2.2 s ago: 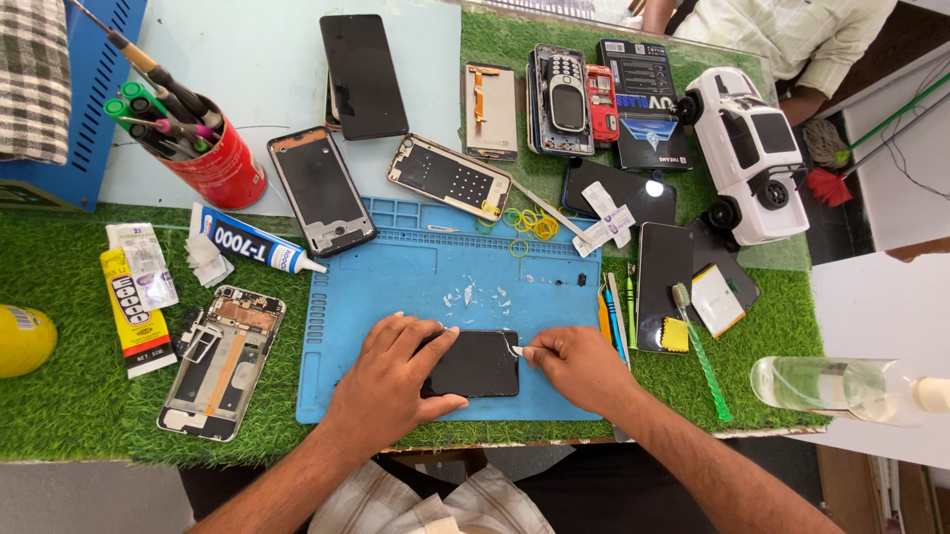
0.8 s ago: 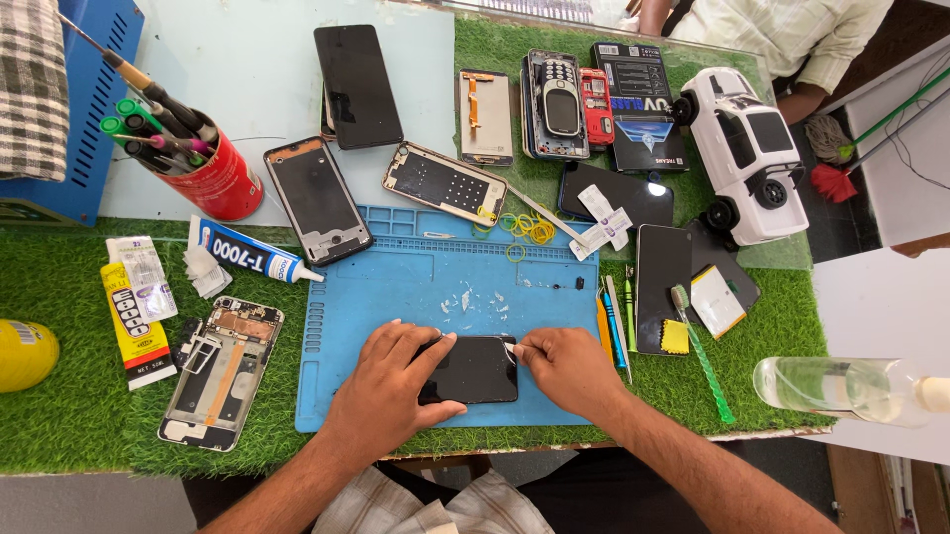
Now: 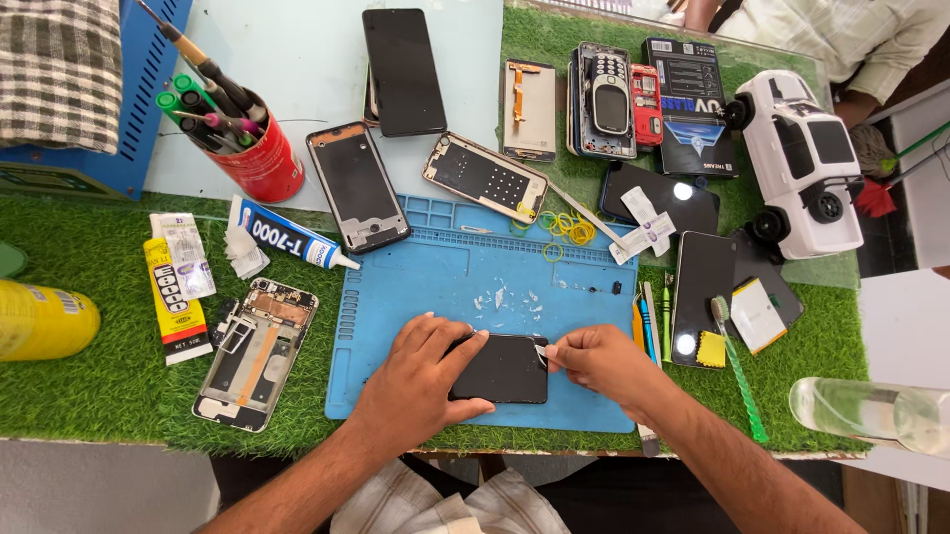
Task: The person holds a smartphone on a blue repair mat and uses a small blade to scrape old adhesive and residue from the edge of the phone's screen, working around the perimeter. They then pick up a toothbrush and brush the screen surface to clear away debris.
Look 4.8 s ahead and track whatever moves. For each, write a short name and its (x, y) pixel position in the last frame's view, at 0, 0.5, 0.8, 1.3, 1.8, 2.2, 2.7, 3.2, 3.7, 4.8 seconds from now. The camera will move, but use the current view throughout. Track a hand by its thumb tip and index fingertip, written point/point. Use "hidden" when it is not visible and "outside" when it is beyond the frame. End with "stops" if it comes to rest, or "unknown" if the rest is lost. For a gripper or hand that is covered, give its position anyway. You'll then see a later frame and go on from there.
small metal blade: (542, 350) (553, 348) (548, 348) (540, 350) (539, 351) (550, 355) (550, 362) (531, 380) (546, 367) (539, 354)
right hand: (547, 350)/(550, 371) (562, 359)/(565, 363) (559, 356)/(571, 366) (549, 354)/(556, 366) (547, 357)/(551, 372) (560, 359)/(558, 378) (561, 368)/(563, 381) (543, 386)/(542, 402) (558, 375)/(552, 392) (546, 360)/(545, 382)

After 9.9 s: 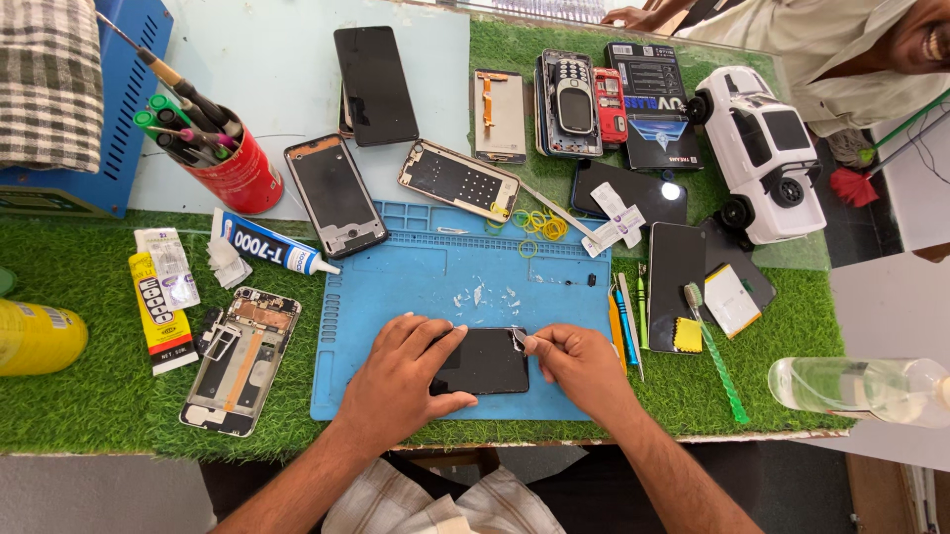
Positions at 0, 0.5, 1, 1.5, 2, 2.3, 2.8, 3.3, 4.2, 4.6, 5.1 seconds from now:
small metal blade: (521, 337) (554, 315) (538, 329) (521, 333) stops
left hand: (471, 408)/(457, 330) (432, 341)/(444, 312) (461, 332)/(483, 279) (426, 415)/(411, 316) (427, 421)/(413, 323) stops
right hand: (531, 343)/(528, 355) (558, 328)/(552, 331) (546, 336)/(541, 328) (542, 339)/(529, 328) stops

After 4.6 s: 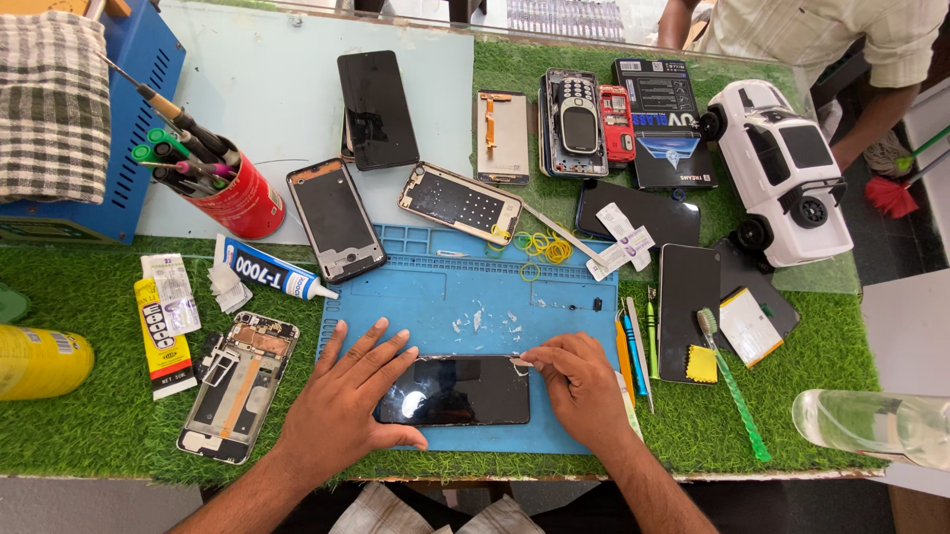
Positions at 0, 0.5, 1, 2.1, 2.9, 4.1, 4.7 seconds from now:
small metal blade: (522, 362) (523, 361) (522, 361) (526, 359) (537, 354) (540, 350) (597, 386)
right hand: (544, 364)/(529, 356) (546, 364)/(529, 357) (544, 361)/(529, 355) (537, 370)/(539, 360) (551, 369)/(549, 358) (553, 362)/(553, 354) (607, 399)/(612, 389)

